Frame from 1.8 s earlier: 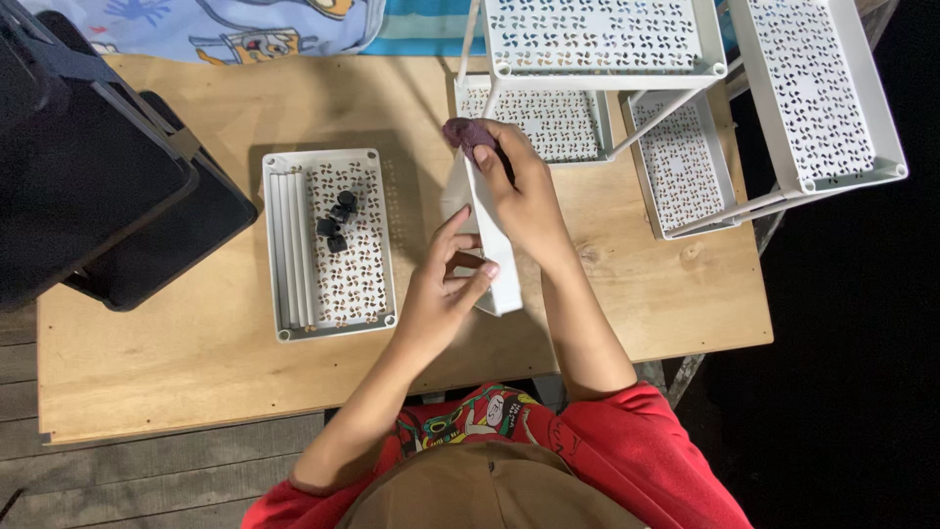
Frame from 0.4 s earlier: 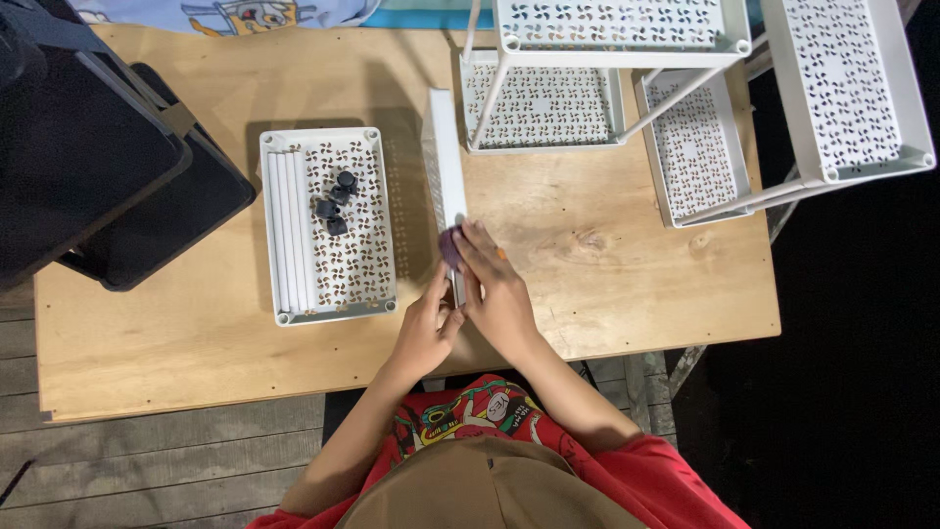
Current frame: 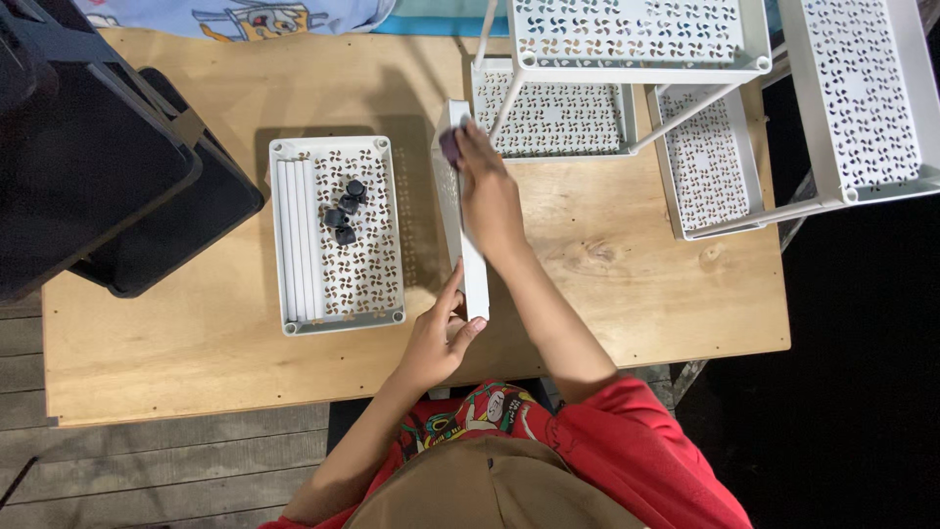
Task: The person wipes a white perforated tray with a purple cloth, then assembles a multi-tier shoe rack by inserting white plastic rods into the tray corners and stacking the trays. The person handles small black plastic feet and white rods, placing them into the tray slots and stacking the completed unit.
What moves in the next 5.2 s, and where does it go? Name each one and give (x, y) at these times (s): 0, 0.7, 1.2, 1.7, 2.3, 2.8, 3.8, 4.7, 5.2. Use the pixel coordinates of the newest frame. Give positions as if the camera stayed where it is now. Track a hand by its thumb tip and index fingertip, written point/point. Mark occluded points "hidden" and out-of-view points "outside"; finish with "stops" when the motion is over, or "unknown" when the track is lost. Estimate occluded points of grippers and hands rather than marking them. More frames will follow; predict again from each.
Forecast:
white perforated tray: (460, 210) (459, 210) (461, 229) (463, 222) (458, 234) (490, 188) (475, 220) (476, 226) (491, 227)
purple cloth: (452, 144) (457, 220) (444, 138) (463, 216) (440, 121) (558, 189) (486, 228) (474, 183) (488, 134)
left hand: (480, 322)/(458, 263) (483, 331)/(460, 273) (487, 339)/(462, 278) (492, 337)/(464, 271) (494, 347)/(478, 290) (475, 313)/(472, 296) (503, 303)/(490, 270) (503, 305)/(491, 276) (500, 282)/(503, 243)
right hand: (466, 162)/(458, 130) (471, 246)/(466, 214) (457, 155)/(452, 129) (476, 241)/(470, 208) (445, 125)/(433, 114) (568, 206)/(561, 169) (504, 251)/(496, 212) (494, 214)/(482, 172) (496, 140)/(481, 129)

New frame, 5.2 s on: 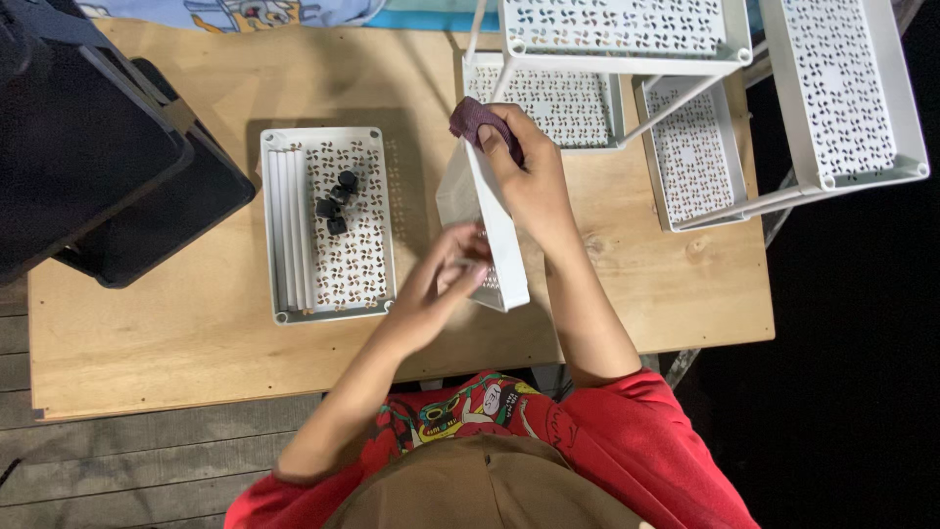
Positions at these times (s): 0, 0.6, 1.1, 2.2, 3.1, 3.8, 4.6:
white perforated tray: (482, 217) (441, 171) (446, 195) (445, 208) (444, 211) (443, 222) (461, 241)
purple cloth: (479, 125) (509, 237) (462, 268) (444, 164) (431, 110) (511, 197) (501, 230)
left hand: (490, 273)/(493, 234) (480, 293)/(483, 269) (461, 318)/(457, 294) (472, 315)/(452, 259) (470, 315)/(450, 262) (416, 289)/(421, 277) (417, 295)/(411, 259)
right hand: (487, 131)/(472, 120) (512, 246)/(507, 219) (472, 292)/(463, 264) (456, 187)/(453, 157) (442, 128)/(440, 100) (518, 201)/(513, 185) (507, 245)/(505, 224)

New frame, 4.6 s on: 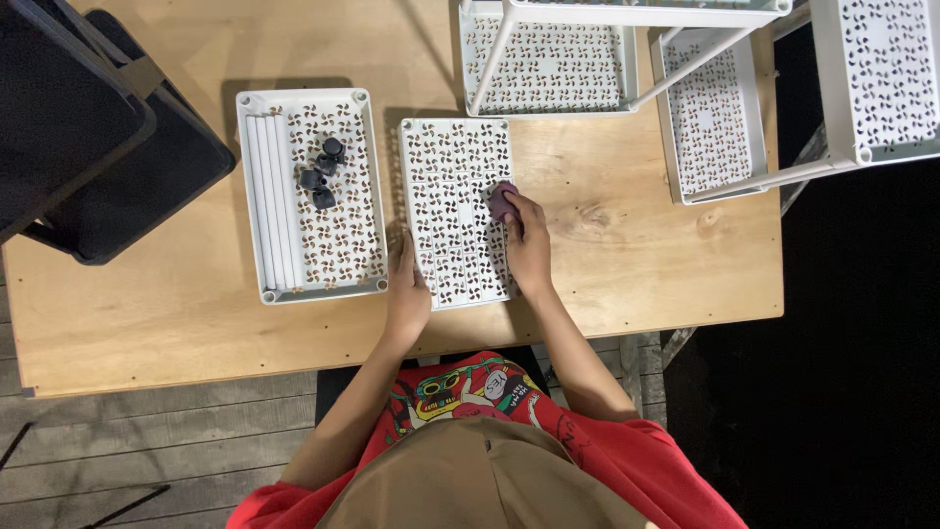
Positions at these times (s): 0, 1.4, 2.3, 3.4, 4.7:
purple cloth: (502, 200) (433, 151) (452, 143) (484, 235) (482, 226)
left hand: (415, 269)/(407, 231) (461, 314)/(439, 258) (451, 312)/(436, 258) stops
right hand: (510, 216)/(507, 193) (456, 171)/(425, 143) (480, 175)/(445, 133) (502, 268)/(477, 231) (509, 252)/(481, 220)

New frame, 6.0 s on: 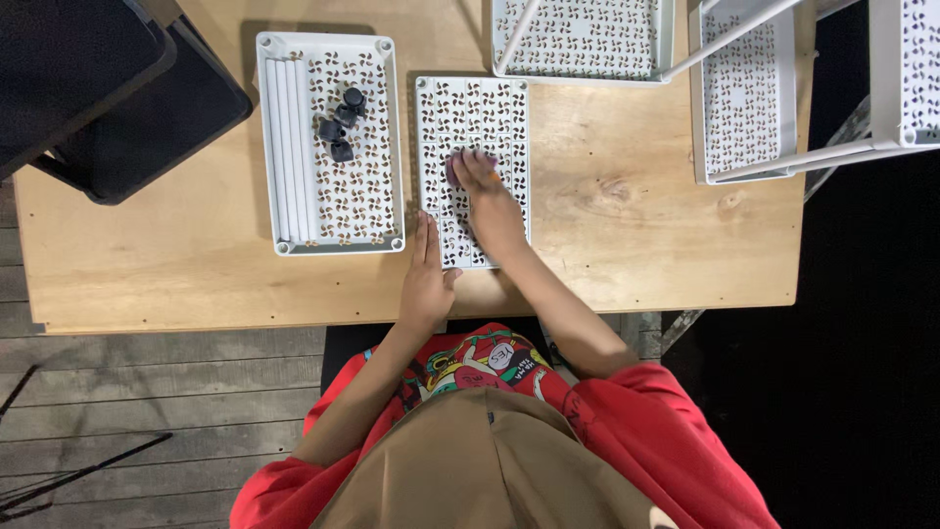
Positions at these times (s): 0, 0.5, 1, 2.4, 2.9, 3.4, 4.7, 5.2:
purple cloth: (464, 168) (458, 221) (441, 194) (445, 216) (462, 215) (481, 224) (517, 213) (523, 220)
left hand: (459, 270)/(430, 217) (455, 267)/(419, 220) (448, 269)/(411, 223) (439, 269)/(418, 222) (434, 268)/(429, 219) (432, 272)/(429, 222) (448, 253)/(416, 215) (497, 270)/(445, 212)
right hand: (483, 193)/(458, 157) (481, 237)/(455, 208) (469, 226)/(434, 186) (451, 255)/(437, 215) (477, 244)/(457, 209) (496, 248)/(476, 219) (533, 240)/(520, 207) (529, 238)/(519, 211)

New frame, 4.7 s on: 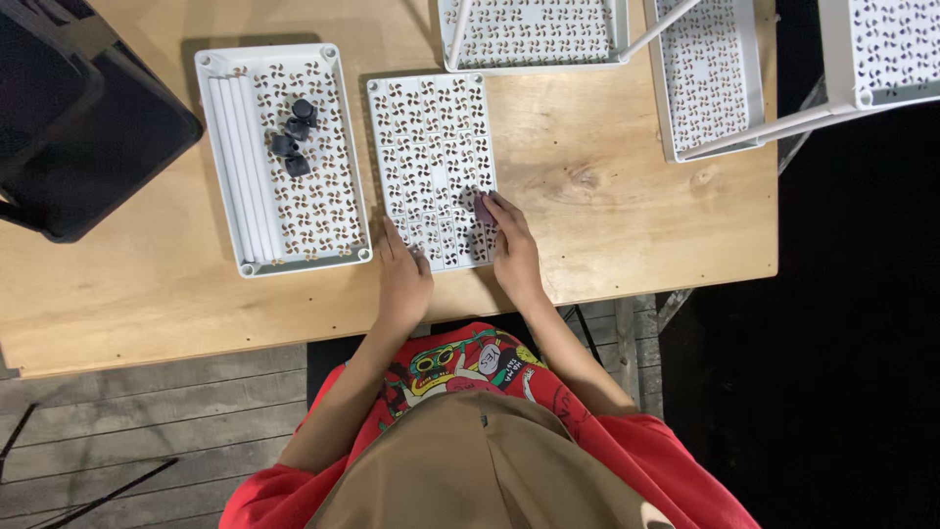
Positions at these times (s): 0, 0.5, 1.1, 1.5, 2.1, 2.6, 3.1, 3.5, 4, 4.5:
white perforated tray: (436, 173) (443, 161) (490, 179) (476, 186) (464, 204) (463, 194) (471, 196) (456, 192) stops
purple cloth: (485, 207) (491, 214) (546, 213) (551, 210) (540, 226) (540, 152) (523, 135) (562, 204) (576, 204) (589, 209)
left hand: (419, 254)/(383, 219) (461, 268)/(402, 214) (545, 298)/(512, 229) (525, 306)/(517, 241) (424, 252)/(401, 211) (468, 287)/(461, 277) (435, 260)/(442, 253) (433, 259)/(435, 253) (477, 252)/(487, 229) (580, 209)/(575, 195)
right hand: (503, 233)/(486, 201) (500, 231)/(486, 205) (532, 218)/(538, 180) (529, 219)/(538, 183) (522, 229)/(530, 214) (526, 162)/(513, 153) (511, 139)/(502, 127) (557, 205)/(560, 183) (562, 214)/(574, 187) (602, 210)/(619, 175)

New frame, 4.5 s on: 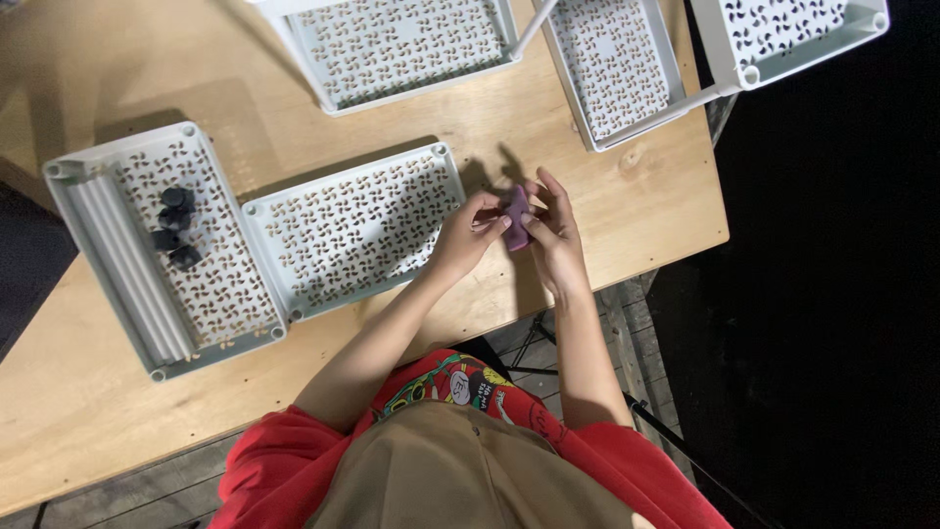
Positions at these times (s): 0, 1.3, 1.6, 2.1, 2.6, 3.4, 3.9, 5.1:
small black plastic foot: (185, 256) (185, 256) (185, 256) (185, 256) (185, 256) (239, 256) (312, 225) (327, 241)
left hand: (508, 220)/(502, 205) (324, 272)/(327, 256) (230, 308)/(228, 294) (181, 316)/(159, 295) (195, 295)/(153, 264) (232, 276)/(218, 260) (262, 270)/(231, 242) (275, 290)/(246, 265)
right hand: (526, 222)/(538, 181) (392, 258)/(374, 234) (296, 295)/(269, 279) (213, 307)/(187, 288) (242, 286)/(204, 238) (251, 271)/(241, 243) (314, 240)/(309, 213) (322, 227)/(312, 227)

